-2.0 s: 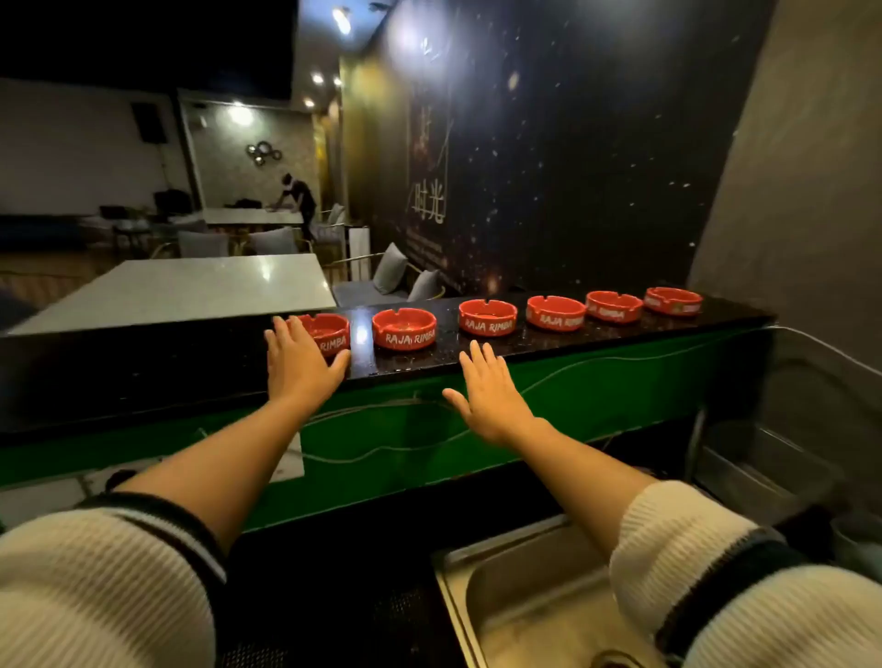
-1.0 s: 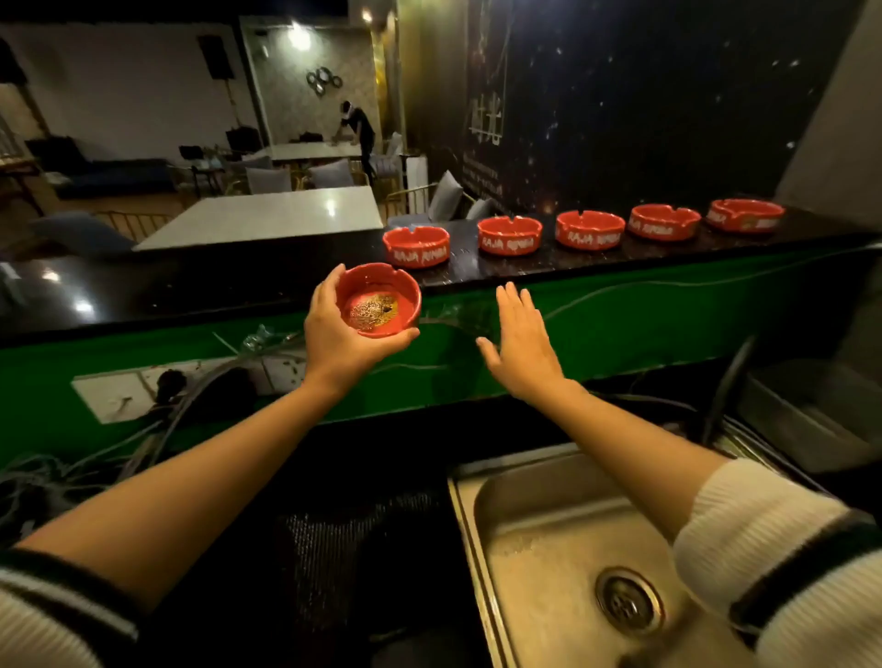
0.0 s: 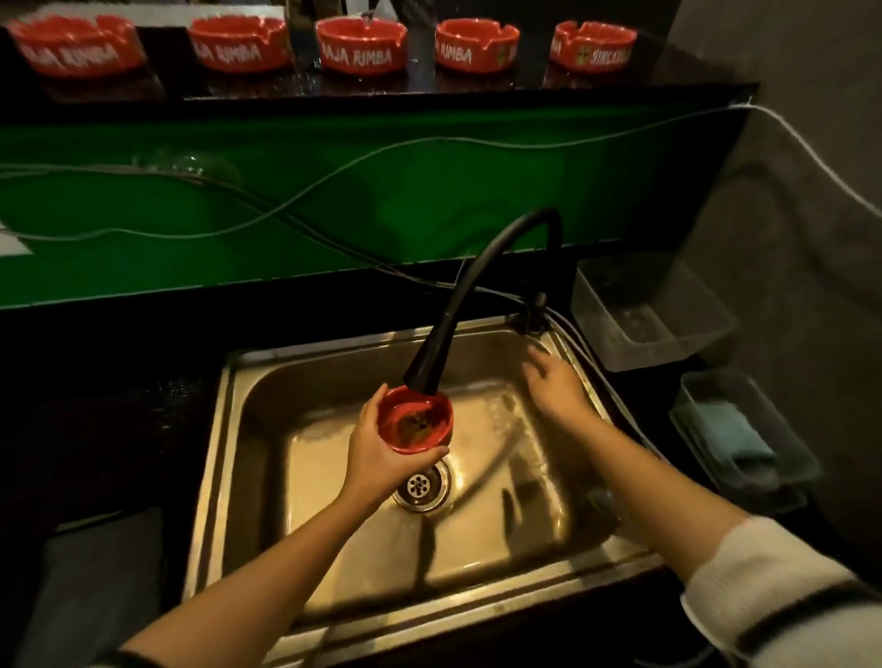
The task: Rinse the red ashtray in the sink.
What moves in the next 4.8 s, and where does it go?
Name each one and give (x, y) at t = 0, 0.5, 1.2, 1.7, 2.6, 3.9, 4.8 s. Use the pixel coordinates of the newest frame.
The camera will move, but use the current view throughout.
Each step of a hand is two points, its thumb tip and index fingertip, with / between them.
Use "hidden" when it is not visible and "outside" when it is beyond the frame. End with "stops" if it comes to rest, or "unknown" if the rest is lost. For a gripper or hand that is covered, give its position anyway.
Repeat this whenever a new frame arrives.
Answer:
red ashtray: (415, 420) (432, 400) (431, 423) (408, 436) (389, 434) (397, 454) (402, 431)
left hand: (450, 455)/(392, 385) (466, 425)/(400, 364) (454, 464)/(397, 377) (412, 483)/(394, 407) (387, 481)/(376, 402) (392, 504)/(383, 437) (399, 462)/(388, 390)
right hand: (525, 366)/(530, 349) (491, 337)/(519, 304) (432, 453)/(439, 409) (410, 486)/(413, 416) (388, 488)/(397, 422) (400, 504)/(403, 442) (392, 481)/(417, 403)

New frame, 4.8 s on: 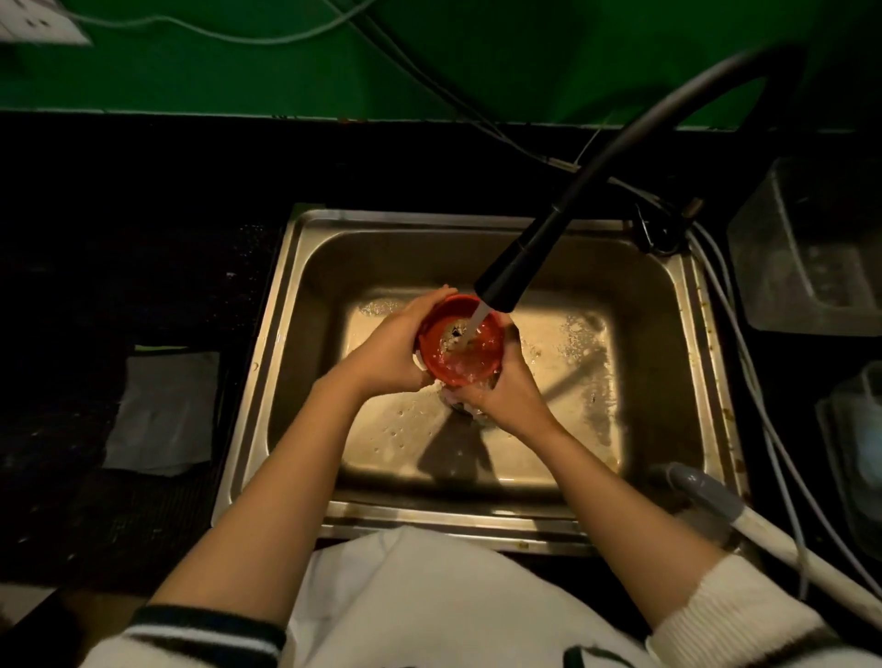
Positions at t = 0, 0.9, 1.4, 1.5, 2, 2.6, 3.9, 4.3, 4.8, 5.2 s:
red ashtray: (462, 340) (488, 355) (451, 350) (443, 363) (483, 363) (455, 367) (462, 363) (464, 368) stops
left hand: (450, 373)/(455, 289) (497, 404)/(475, 316) (443, 394)/(444, 307) (423, 407)/(435, 324) (471, 417)/(469, 331) (442, 398)/(440, 334) (449, 414)/(453, 327) (469, 420)/(458, 334) (452, 427)/(444, 340) (465, 428)/(458, 338)
right hand: (438, 391)/(486, 311) (477, 403)/(507, 314) (433, 409)/(466, 331) (432, 425)/(452, 356) (470, 419)/(498, 329) (452, 410)/(467, 333) (457, 418)/(468, 337) (462, 421)/(473, 332) (463, 426)/(467, 346) (450, 419)/(474, 350)

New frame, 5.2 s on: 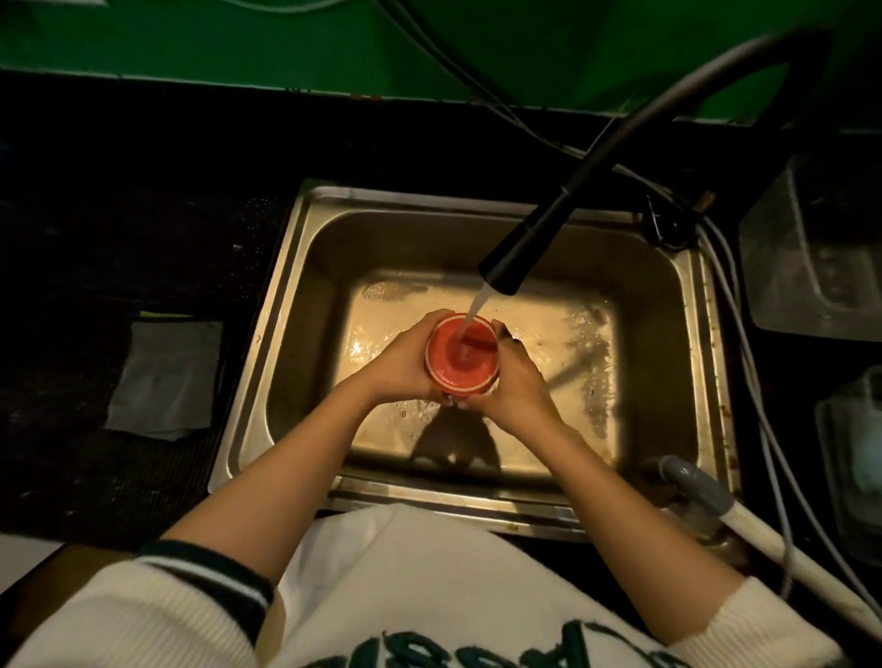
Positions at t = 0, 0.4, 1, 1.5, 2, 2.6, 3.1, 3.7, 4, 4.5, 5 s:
red ashtray: (463, 354) (462, 356) (472, 348) (460, 363) (465, 367) (460, 358) (447, 362) (465, 357) (457, 358) (455, 365) (451, 367)
left hand: (462, 410)/(460, 321) (452, 406)/(452, 320) (483, 391)/(464, 308) (452, 414)/(449, 328) (483, 413)/(457, 330) (453, 403)/(450, 314) (450, 417)/(429, 334) (472, 396)/(455, 312) (449, 400)/(446, 307) (451, 425)/(440, 332) (455, 401)/(445, 304)
right hand: (447, 400)/(476, 335) (459, 409)/(469, 334) (461, 388)/(503, 314) (467, 419)/(469, 342) (470, 410)/(478, 319) (459, 415)/(479, 333) (462, 408)/(460, 324) (451, 396)/(489, 319) (445, 412)/(476, 335) (460, 416)/(466, 330) (439, 407)/(487, 324)

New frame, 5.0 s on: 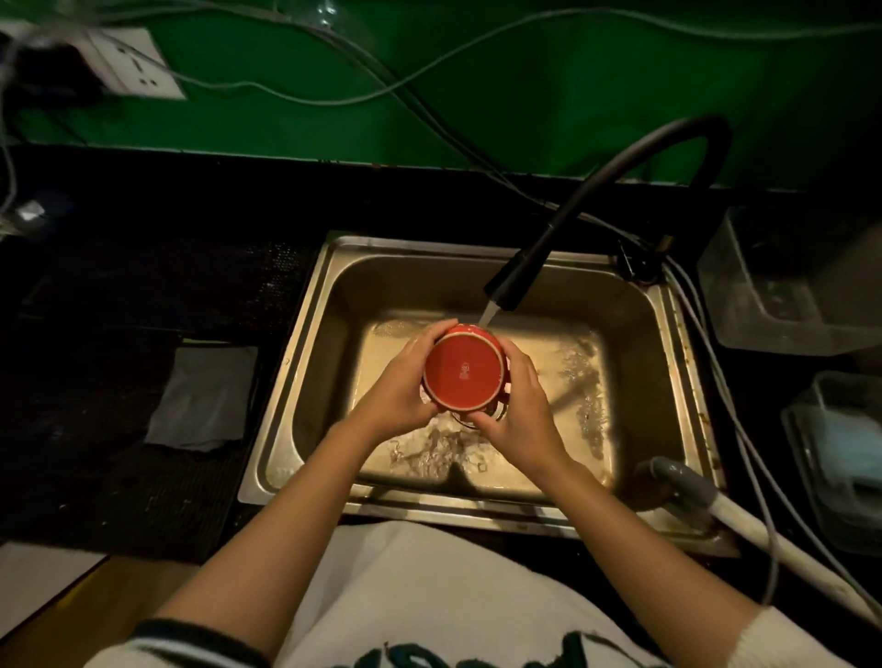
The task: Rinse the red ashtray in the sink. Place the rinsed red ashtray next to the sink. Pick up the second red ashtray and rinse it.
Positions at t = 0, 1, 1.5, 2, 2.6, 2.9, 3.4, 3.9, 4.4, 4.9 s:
red ashtray: (464, 368) (240, 298) (151, 242) (133, 238) stops
red ashtray: hidden outside outside outside outside outside outside (394, 305) (438, 378) (483, 345)
left hand: (466, 404)/(457, 320) (246, 299)/(213, 254) (164, 265)/(139, 214) (152, 125)/(145, 76) (210, 34)/outside (206, 32)/outside (221, 82)/outside (344, 362)/(371, 275) (431, 434)/(426, 350) (480, 388)/(469, 310)
right hand: (452, 409)/(492, 336) (301, 317)/(328, 290) (281, 250)/(309, 230) (185, 34)/(191, 18) outside outside (237, 14)/outside (358, 367)/(428, 258) (440, 431)/(462, 357) (477, 387)/(507, 324)

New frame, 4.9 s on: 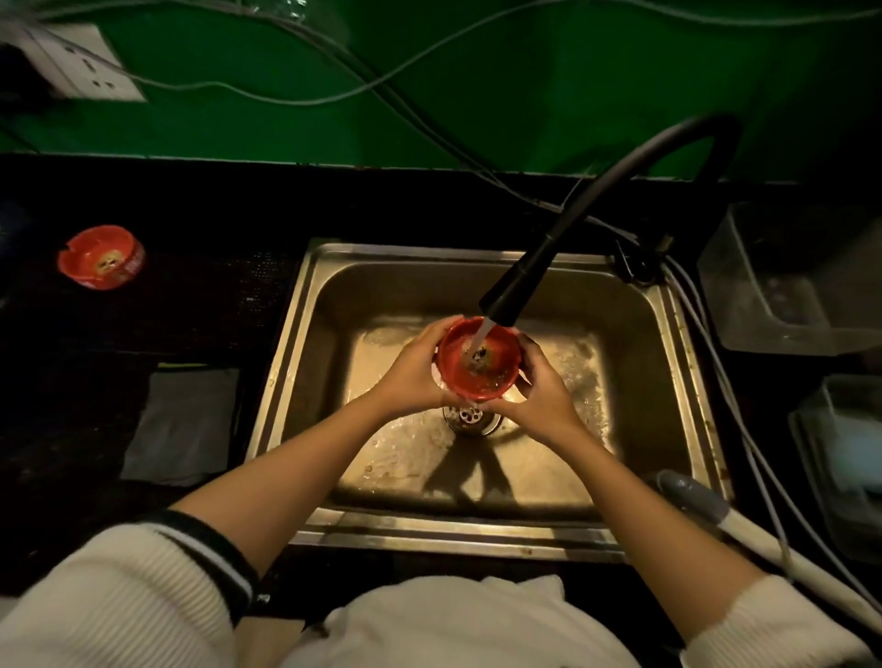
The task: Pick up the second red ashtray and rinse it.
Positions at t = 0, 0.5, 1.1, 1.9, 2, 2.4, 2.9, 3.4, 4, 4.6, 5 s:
red ashtray: (480, 358) (440, 357) (484, 358) (457, 381) (467, 381) (481, 361) (450, 372) (481, 381) (449, 371) (475, 370) (454, 369)
left hand: (478, 407)/(463, 323) (426, 401)/(426, 326) (472, 414)/(473, 333) (447, 427)/(444, 359) (456, 434)/(454, 363) (485, 411)/(462, 333) (442, 417)/(443, 339) (475, 437)/(467, 354) (439, 417)/(437, 331) (474, 421)/(461, 339) (440, 416)/(442, 337)
right hand: (475, 406)/(504, 337) (433, 408)/(453, 357) (470, 410)/(504, 332) (457, 429)/(468, 372) (464, 429)/(479, 365) (476, 409)/(499, 332) (443, 432)/(457, 365) (480, 428)/(497, 350) (437, 428)/(466, 355) (471, 415)/(496, 339) (446, 429)/(475, 344)

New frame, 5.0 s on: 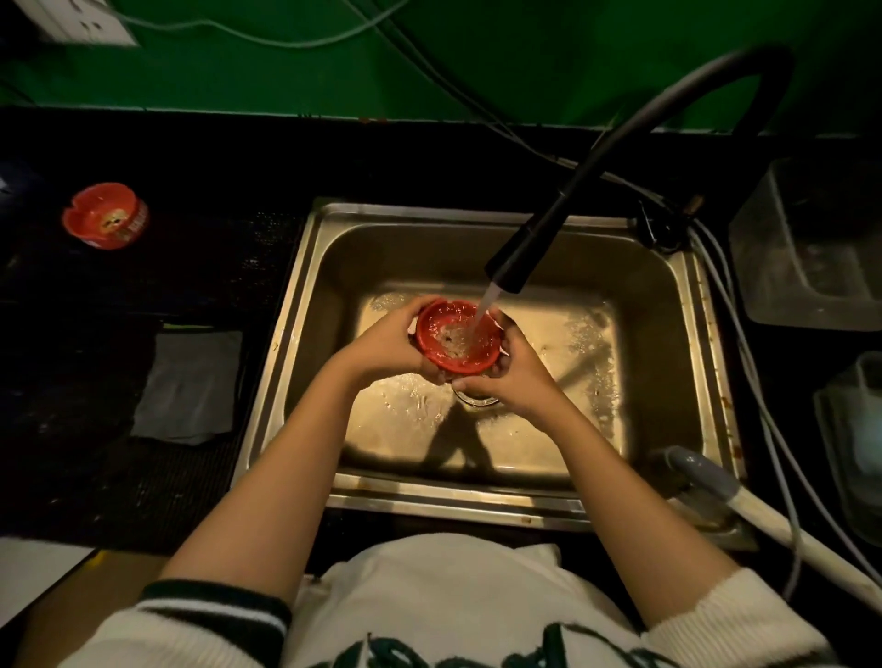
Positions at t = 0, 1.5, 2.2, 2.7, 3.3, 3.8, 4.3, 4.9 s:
red ashtray: (459, 336) (469, 349) (466, 348) (469, 353) (463, 362) (461, 351) (464, 353) (380, 345)
left hand: (442, 383)/(446, 303) (462, 401)/(458, 319) (463, 399)/(453, 319) (459, 399)/(460, 322) (470, 411)/(450, 327) (449, 396)/(450, 315) (477, 400)/(446, 319) (358, 399)/(347, 275)
right hand: (447, 397)/(482, 311) (459, 404)/(485, 327) (455, 400)/(480, 314) (465, 408)/(480, 334) (454, 411)/(482, 323) (454, 409)/(473, 336) (455, 400)/(484, 312) (361, 409)/(406, 317)

